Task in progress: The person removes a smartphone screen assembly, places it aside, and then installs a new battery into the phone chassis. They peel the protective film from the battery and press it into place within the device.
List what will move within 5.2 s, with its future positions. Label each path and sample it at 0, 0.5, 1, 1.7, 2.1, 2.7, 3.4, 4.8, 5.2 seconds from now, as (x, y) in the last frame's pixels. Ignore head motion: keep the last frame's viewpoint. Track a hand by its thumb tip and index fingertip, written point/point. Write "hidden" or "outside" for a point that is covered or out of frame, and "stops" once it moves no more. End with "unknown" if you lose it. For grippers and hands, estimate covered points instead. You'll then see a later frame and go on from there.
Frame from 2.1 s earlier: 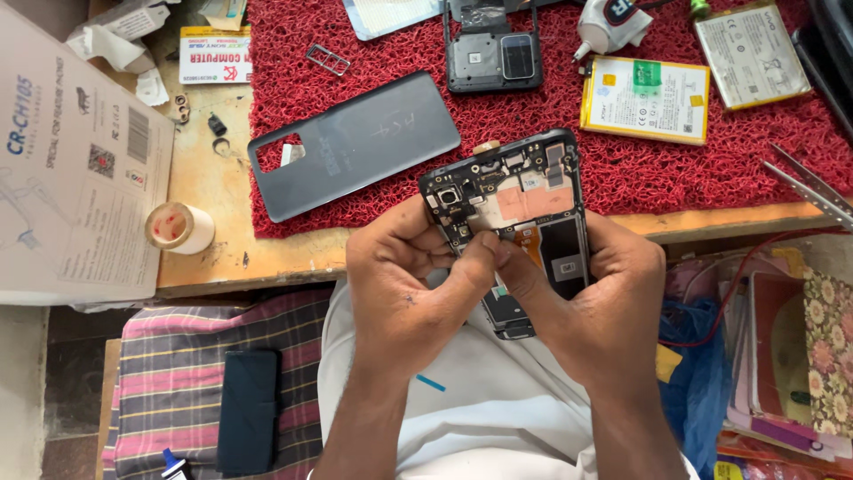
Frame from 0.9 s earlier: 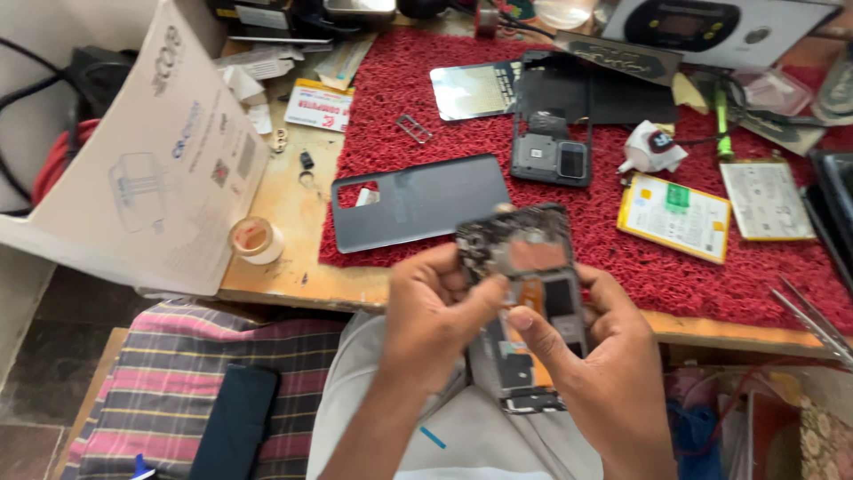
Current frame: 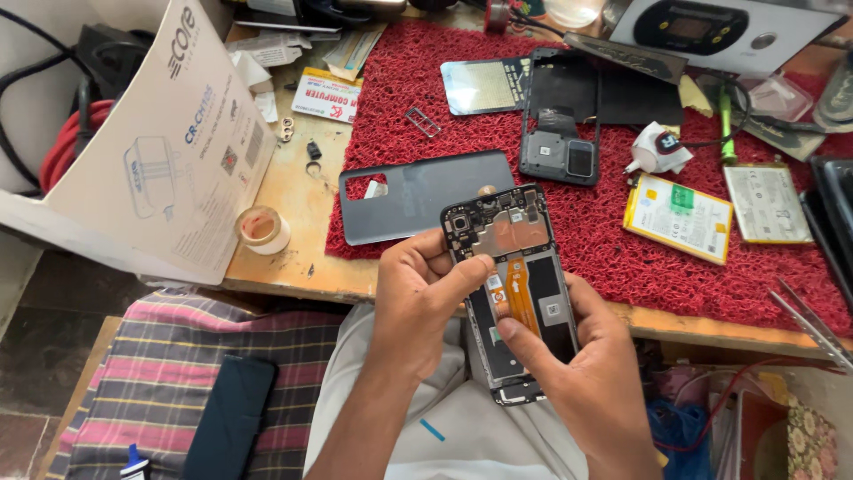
opened smartphone chassis: (514, 293) (460, 231) (460, 194) (472, 197) stops
yellow-edged phone battery: (678, 220) (666, 214) (739, 282) (650, 344) (650, 352) (630, 359) (625, 363) (613, 378) (619, 400)
left hand: (486, 261)/(490, 244) (422, 204)/(426, 187) (430, 145)/(435, 170) (604, 422)/(615, 363) (596, 420)/(595, 399) (599, 454)/(600, 402) (584, 414)/(599, 394) (629, 423)/(628, 370) (627, 383)/(653, 343)
right hand: (502, 323)/(517, 287) (619, 239)/(659, 156) (825, 295)/(719, 244) (747, 342)/(644, 288) (751, 351)/(647, 309) (720, 354)/(650, 317) (711, 350)/(641, 336) (699, 367)/(634, 336) (682, 394)/(614, 327)

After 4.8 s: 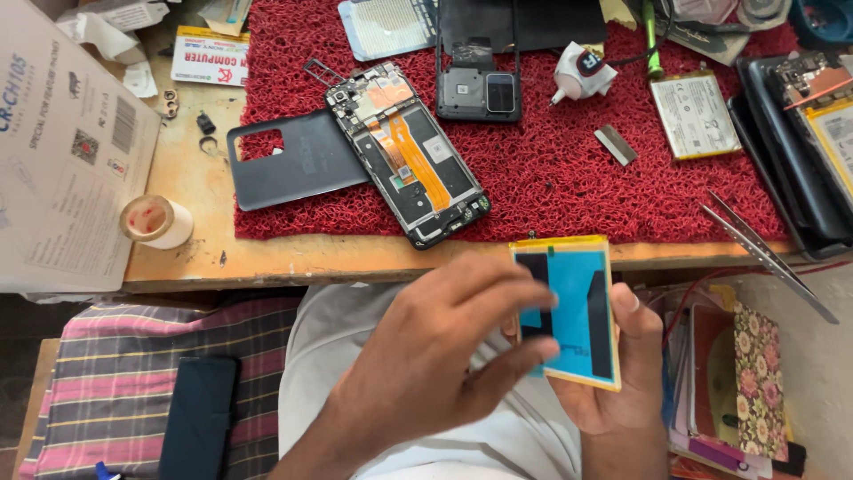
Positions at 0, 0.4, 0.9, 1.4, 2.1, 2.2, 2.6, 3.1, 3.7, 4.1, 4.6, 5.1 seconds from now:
yellow-edged phone battery: (568, 311) (568, 331) (571, 337) (566, 321) (582, 327) (580, 327) (579, 322) (572, 328) (573, 331) (557, 332) (566, 415) (556, 427)
left hand: (548, 355)/(543, 302) (544, 316)/(559, 270) (547, 322)/(546, 295) (533, 324)/(555, 294) (559, 332)/(571, 311) (558, 334)/(573, 315) (558, 332)/(587, 291) (567, 339)/(582, 314) (586, 359)/(592, 335) (557, 347)/(573, 319) (579, 409)/(585, 388) (585, 429)/(592, 411)
right hand: (630, 287)/(570, 267) (606, 317)/(547, 262) (599, 318)/(552, 262) (617, 295)/(555, 263) (653, 305)/(630, 330) (650, 300)/(617, 303) (640, 300)/(580, 271) (618, 338)/(572, 281) (605, 346)/(606, 300) (610, 334)/(610, 286) (615, 444)/(616, 410) (583, 447)/(619, 421)

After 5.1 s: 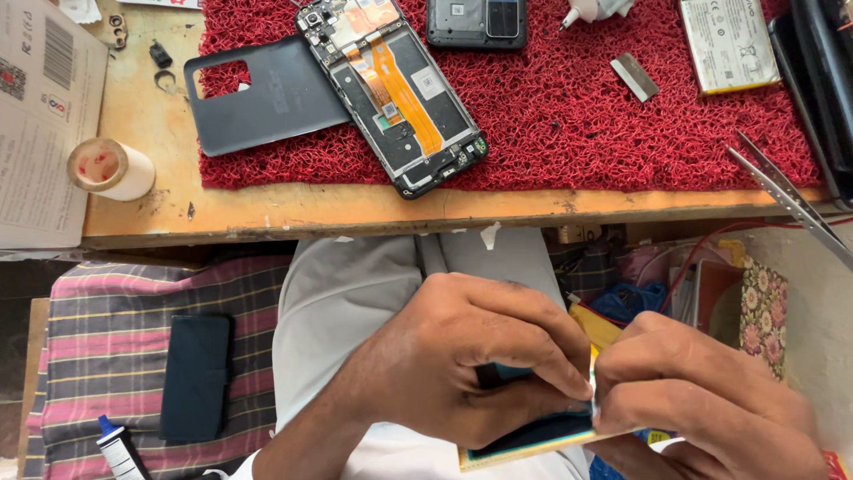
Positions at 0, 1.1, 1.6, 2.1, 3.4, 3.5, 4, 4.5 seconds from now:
opened smartphone chassis: (391, 88) (391, 88) (391, 88) (391, 88) (391, 88) (391, 88) (356, 57) (363, 73)
yellow-edged phone battery: (536, 407) (566, 419) (558, 404) (566, 398) (419, 124) (383, 59) (210, 7) (215, 14)
left hand: (567, 410)/(575, 392) (572, 420)/(581, 403) (574, 415)/(579, 396) (615, 432)/(609, 305) (282, 130)/(262, 77) (204, 55)/outside (170, 5)/outside (157, 6)/outside
right hand: (565, 426)/(607, 401) (569, 436)/(602, 402) (583, 436)/(632, 398) (625, 458)/(660, 424) (440, 182)/(472, 142) (365, 102)/(418, 60) (189, 37)/outside (217, 67)/(242, 11)

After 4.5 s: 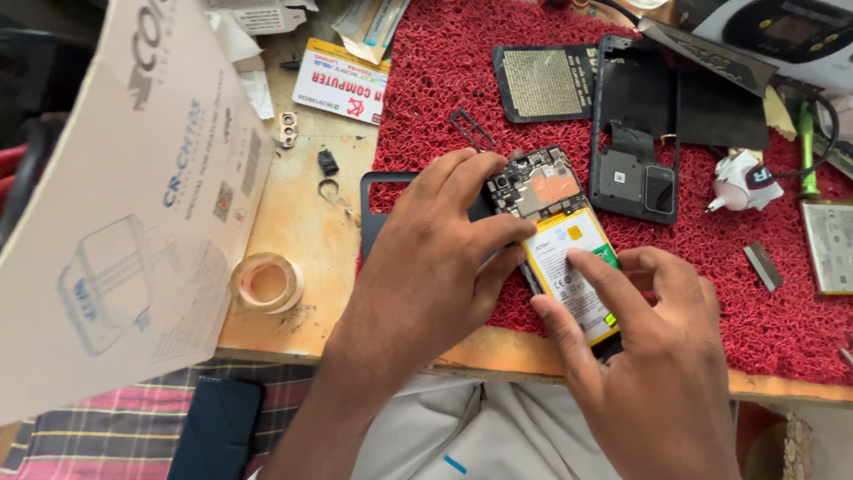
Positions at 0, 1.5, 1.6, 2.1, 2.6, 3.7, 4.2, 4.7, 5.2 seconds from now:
opened smartphone chassis: (560, 248) (571, 260) (579, 257) (626, 346) (650, 441) (643, 447) (648, 454) (654, 452) (647, 461)
yellow-edged phone battery: (577, 277) (605, 283) (619, 293) (730, 473) outside outside outside outside outside
left hand: (518, 256)/(520, 226) (577, 287)/(565, 216) (586, 302)/(575, 226) (736, 415)/(725, 353) outside outside outside outside outside
right hand: (543, 310)/(579, 261) (597, 340)/(636, 251) (596, 340)/(614, 271) outside/(726, 420) outside outside outside outside outside

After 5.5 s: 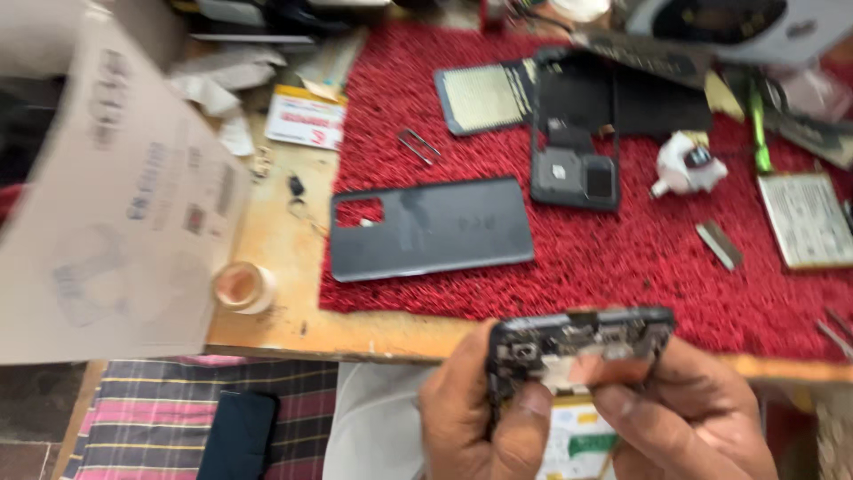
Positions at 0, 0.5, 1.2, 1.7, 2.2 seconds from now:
opened smartphone chassis: (573, 389) (586, 370) (571, 384) (575, 376) (591, 401)
yellow-edged phone battery: (573, 437) (593, 415) (585, 430) (585, 425) (609, 450)
left hand: (535, 387)/(522, 322) (561, 354)/(564, 302) (545, 369)/(540, 308) (538, 368)/(545, 297) (551, 378)/(564, 324)
right hand: (619, 400)/(597, 368) (614, 361)/(618, 304) (600, 389)/(609, 354) (592, 396)/(604, 349) (573, 415)/(597, 367)

